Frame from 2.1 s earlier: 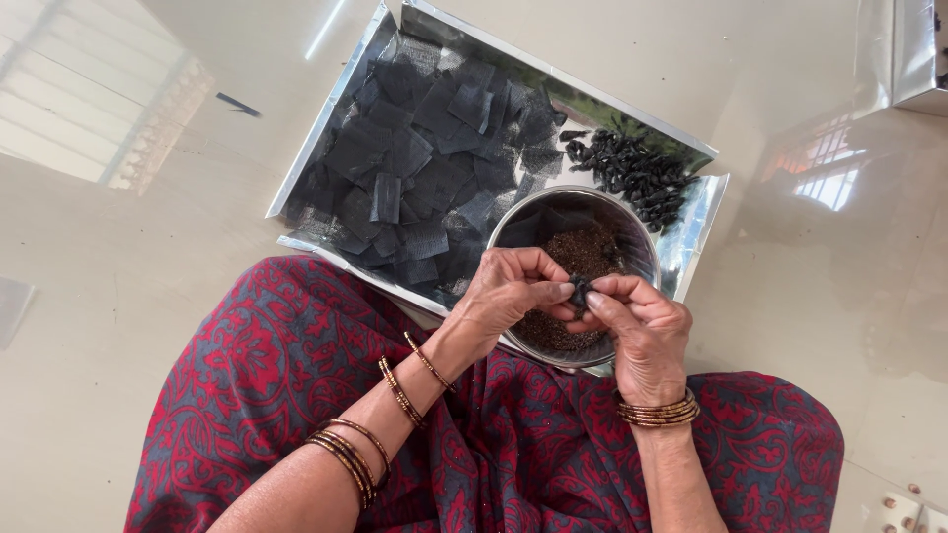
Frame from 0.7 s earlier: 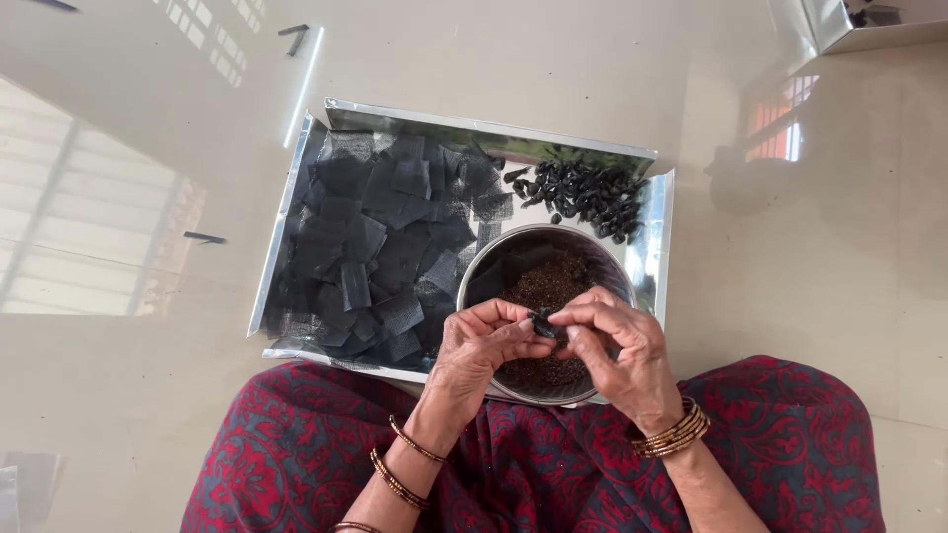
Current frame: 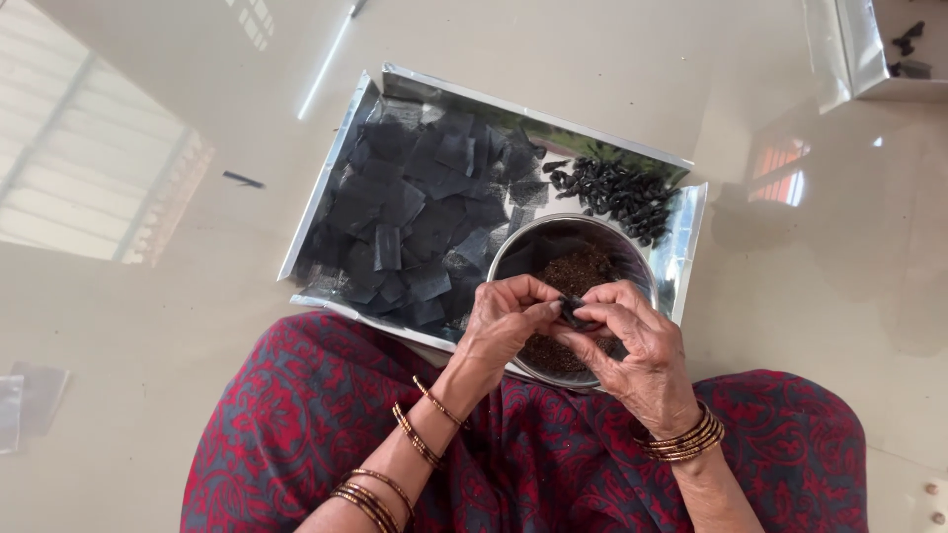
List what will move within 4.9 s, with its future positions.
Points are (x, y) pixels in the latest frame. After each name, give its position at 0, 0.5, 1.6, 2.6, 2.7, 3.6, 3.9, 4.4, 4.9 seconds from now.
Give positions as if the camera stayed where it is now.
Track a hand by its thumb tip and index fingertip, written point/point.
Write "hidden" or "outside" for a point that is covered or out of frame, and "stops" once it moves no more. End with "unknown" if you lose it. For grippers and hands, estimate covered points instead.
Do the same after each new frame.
small black mesh seed bundle: (573, 311) (567, 312) (562, 317) (559, 324) (562, 326) (556, 338) (559, 345) (563, 345) (586, 351)
left hand: (557, 304)/(559, 304) (561, 308)/(566, 308) (557, 316)/(554, 312) (553, 312)/(549, 309) (556, 314)/(551, 311) (551, 331)/(551, 323) (554, 346)/(556, 336) (561, 339)/(557, 331) (575, 354)/(590, 345)
right hand: (568, 333)/(581, 313) (570, 327)/(579, 316) (570, 330)/(558, 305) (571, 334)/(569, 318) (570, 331)/(572, 321) (579, 366)/(566, 328) (574, 377)/(561, 332) (583, 377)/(567, 335) (591, 355)/(591, 367)

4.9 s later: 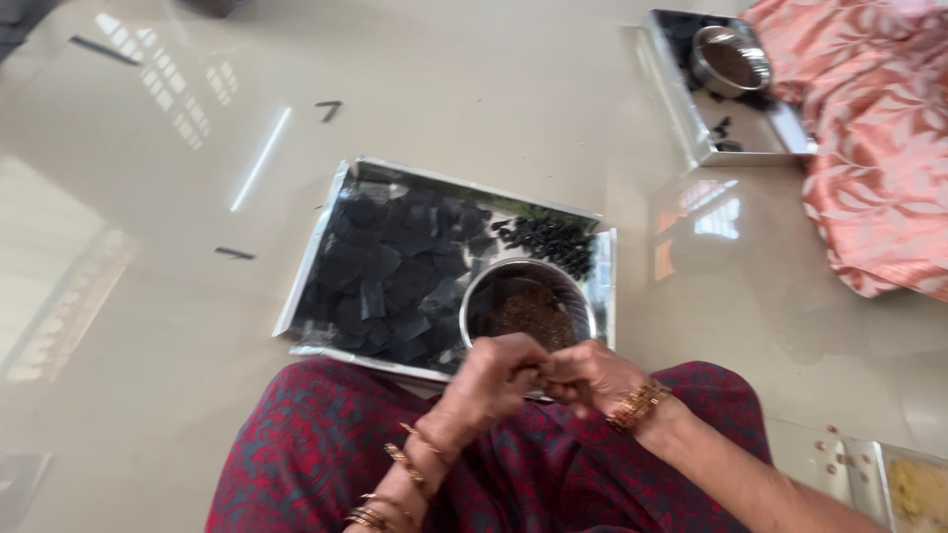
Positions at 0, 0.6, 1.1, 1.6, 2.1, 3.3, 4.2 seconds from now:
small black mesh seed bundle: (542, 372) (548, 377) (551, 375) (558, 367) (553, 373) (547, 375) (563, 382)
left hand: (533, 374)/(544, 364) (541, 369)/(543, 373) (543, 380)/(549, 373) (548, 364)/(547, 373) (549, 375)/(551, 372) (541, 375)/(544, 367) (552, 390)/(551, 384)
right hand: (547, 375)/(548, 386) (571, 393)/(553, 369) (564, 373)/(565, 371) (573, 371)/(568, 363) (566, 373)/(561, 368) (555, 375)/(555, 385) (575, 377)/(573, 382)

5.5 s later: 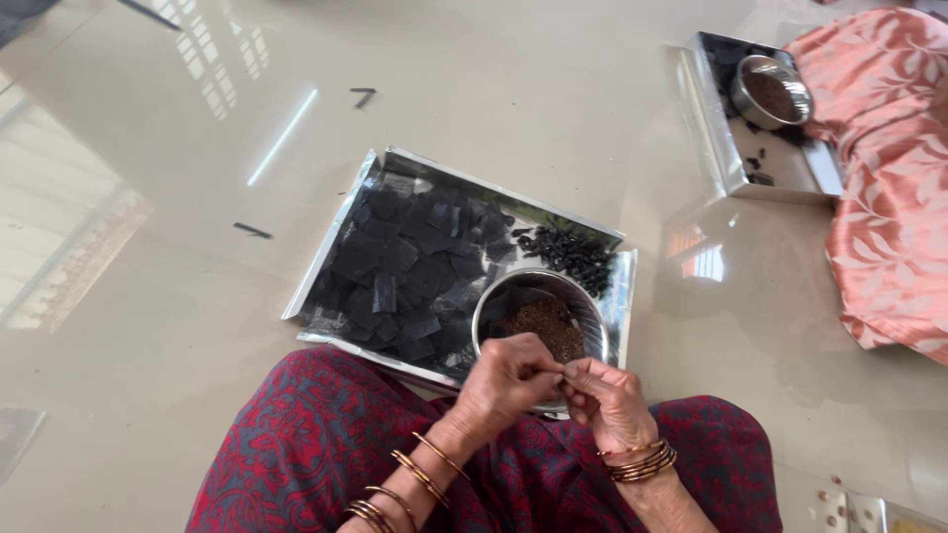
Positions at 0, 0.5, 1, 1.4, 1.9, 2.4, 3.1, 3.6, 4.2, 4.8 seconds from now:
small black mesh seed bundle: (563, 373) (561, 372) (548, 372) (557, 347) hidden hidden hidden hidden hidden hidden
black mesh square: hidden hidden hidden hidden hidden hidden hidden hidden (399, 278) (479, 291)
black mesh square: hidden hidden hidden hidden hidden hidden hidden hidden (404, 276) (481, 284)
left hand: (557, 379)/(553, 375) (546, 363)/(552, 372) (543, 380)/(541, 378) (545, 369)/(552, 359) (395, 297)/(393, 292) (414, 314)/(408, 310) (423, 291)/(412, 275) (416, 280)/(407, 280) (399, 260)/(396, 268) (457, 281)/(465, 271)
right hand: (572, 372)/(565, 376) (569, 374)/(577, 372) (557, 365)/(551, 369) (563, 339)/(562, 343) (594, 241)/(592, 241) (589, 245)/(592, 247) (551, 351)/(552, 351) (556, 351)/(557, 351) (557, 346)/(552, 346) (553, 334)/(541, 340)

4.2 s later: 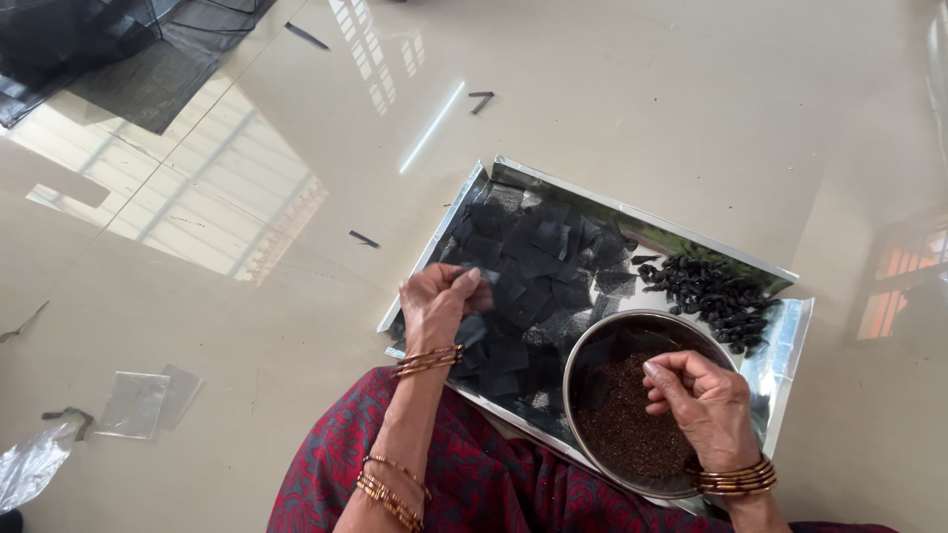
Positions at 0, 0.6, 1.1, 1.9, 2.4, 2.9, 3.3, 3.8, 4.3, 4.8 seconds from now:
black mesh square: (477, 289) (553, 308) (590, 343) (619, 374) (600, 371) (589, 370) (595, 374) (593, 364) (589, 350) (593, 352)
black mesh square: (477, 289) (545, 302) (583, 332) (570, 323) (492, 292) (454, 310) stops
left hand: (476, 271)/(475, 279) (529, 297)/(539, 285) (578, 327)/(586, 312) (562, 323)/(582, 306) (476, 291)/(483, 278) (560, 338)/(560, 331) (582, 361)/(576, 363) (579, 356)/(592, 357) (571, 343)/(587, 339) (574, 348)/(591, 342)
right hand: (651, 368)/(646, 367) (646, 354)/(633, 359) (610, 370)/(598, 376) (651, 378)/(640, 373) (629, 376)/(613, 364) (608, 381)/(598, 365) (617, 366)/(610, 364) (646, 375)/(648, 372) (595, 427)/(611, 418) (616, 400)/(623, 413)

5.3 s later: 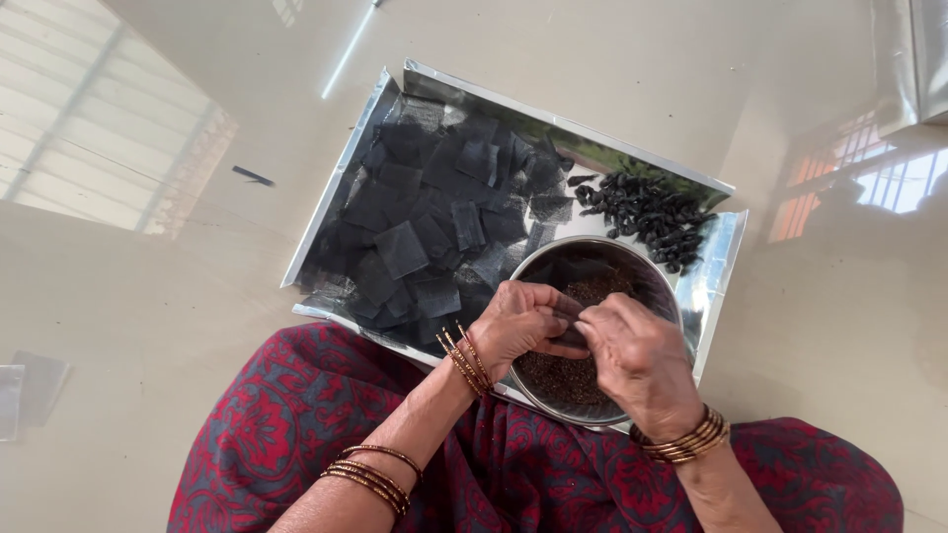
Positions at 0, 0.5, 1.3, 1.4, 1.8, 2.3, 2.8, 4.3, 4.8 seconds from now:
black mesh square: (570, 321) (579, 321) (574, 319) (572, 318) (573, 330) (573, 338) (573, 340) (576, 320) (564, 319)
left hand: (566, 323)/(582, 315) (565, 319)/(582, 313) (552, 315)/(574, 309) (551, 314)/(571, 308) (546, 327)/(567, 320) (550, 330)/(559, 328) (555, 339)/(558, 330) (556, 304)/(567, 301) (545, 310)/(559, 307)
right hand: (583, 326)/(583, 318) (628, 309)/(623, 303) (620, 315)/(621, 311) (616, 331)/(615, 320) (601, 321)/(592, 312) (629, 314)/(625, 316) (598, 324)/(587, 309) (605, 319)/(591, 311) (591, 327)/(573, 313)

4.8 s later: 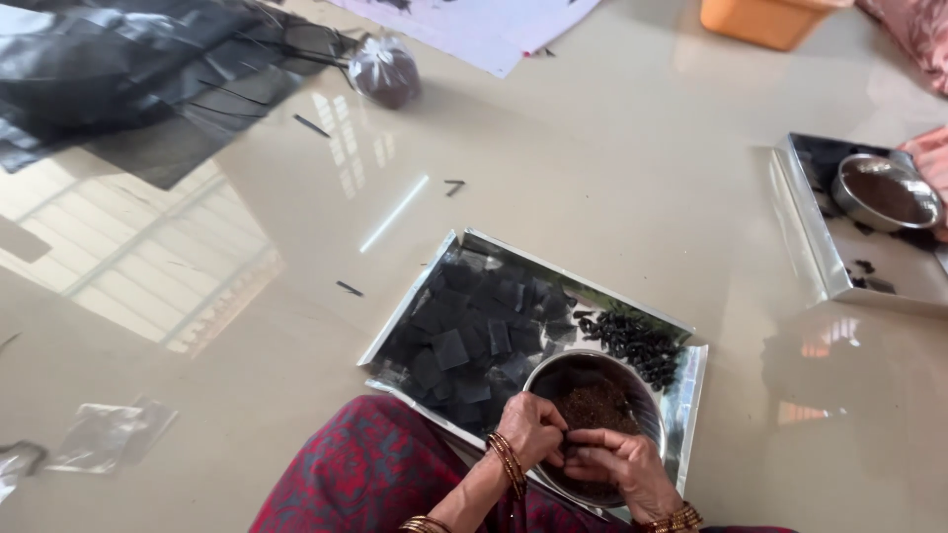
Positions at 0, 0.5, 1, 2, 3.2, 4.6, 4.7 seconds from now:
black mesh square: (566, 441) (572, 480) (570, 461) (575, 440) stops
left hand: (551, 431)/(562, 431) (563, 448)/(566, 448) (564, 466)/(568, 452) (568, 452)/(570, 432) (576, 447)/(573, 441) (575, 434)/(574, 434) (573, 431)/(573, 433)
right hand: (587, 450)/(573, 439) (568, 495)/(564, 474) (571, 479)/(573, 459) (584, 446)/(579, 439) (586, 454)/(578, 432) (580, 447)/(570, 438) (582, 444)/(574, 436)

